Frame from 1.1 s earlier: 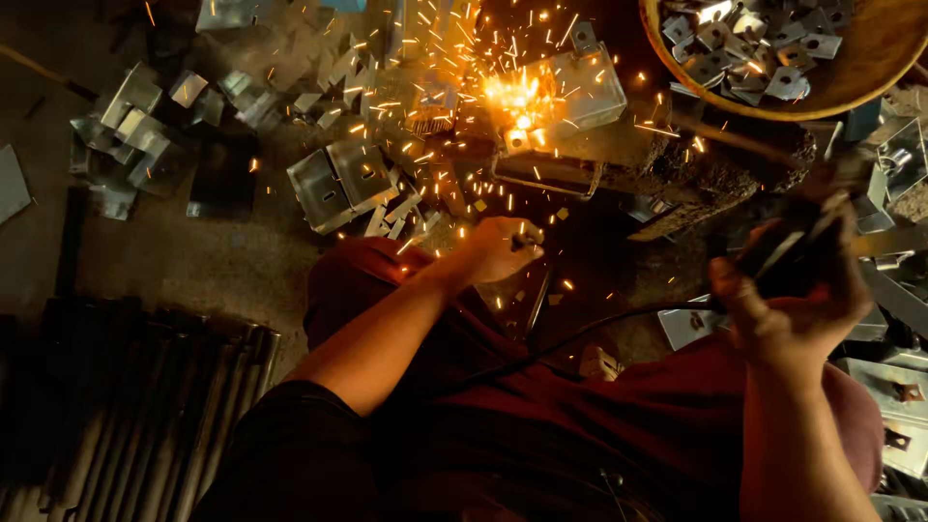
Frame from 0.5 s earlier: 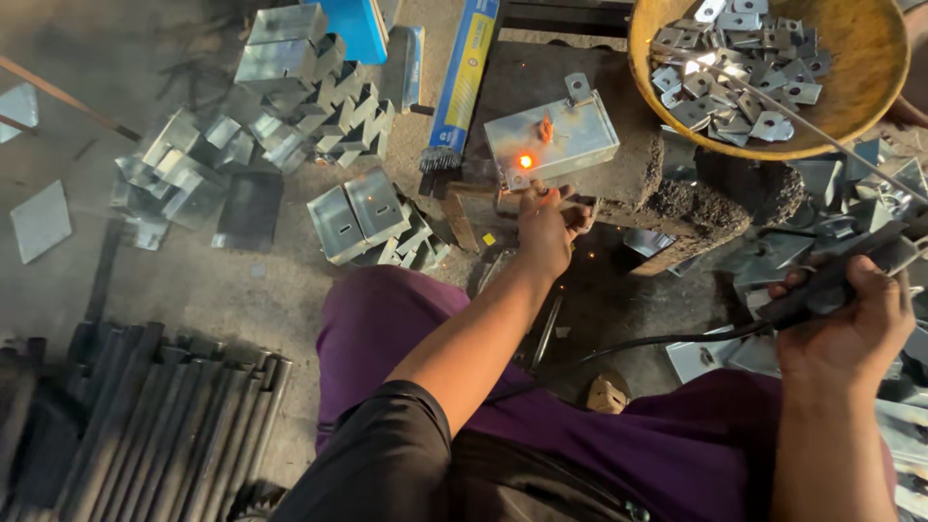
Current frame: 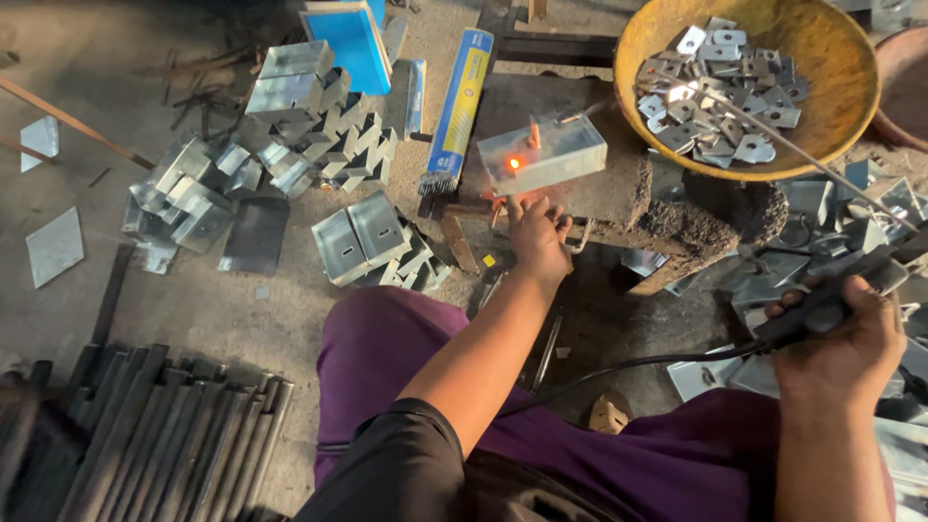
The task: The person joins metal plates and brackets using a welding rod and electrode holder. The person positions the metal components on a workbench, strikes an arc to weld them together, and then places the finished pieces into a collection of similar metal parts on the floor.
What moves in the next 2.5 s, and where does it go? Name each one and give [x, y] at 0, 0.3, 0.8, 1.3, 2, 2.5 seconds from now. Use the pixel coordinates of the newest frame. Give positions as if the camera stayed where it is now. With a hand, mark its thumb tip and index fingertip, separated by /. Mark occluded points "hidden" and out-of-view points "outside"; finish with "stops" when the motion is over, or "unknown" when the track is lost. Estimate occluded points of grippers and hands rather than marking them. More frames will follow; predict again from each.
galvanized metal box with welded tabs: [542, 154] [544, 145] [540, 132] [616, 247] outside hidden
black electrode holder with welding rod: [829, 302] [826, 308] [825, 295] outside outside outside
left hand: [545, 197]/[519, 185] [547, 139]/[537, 152] [536, 148]/[530, 144] [542, 255]/[535, 249] outside [572, 186]/[567, 183]
right hand: [857, 296]/[839, 293] [856, 293]/[838, 285] [854, 281]/[833, 275] outside outside outside

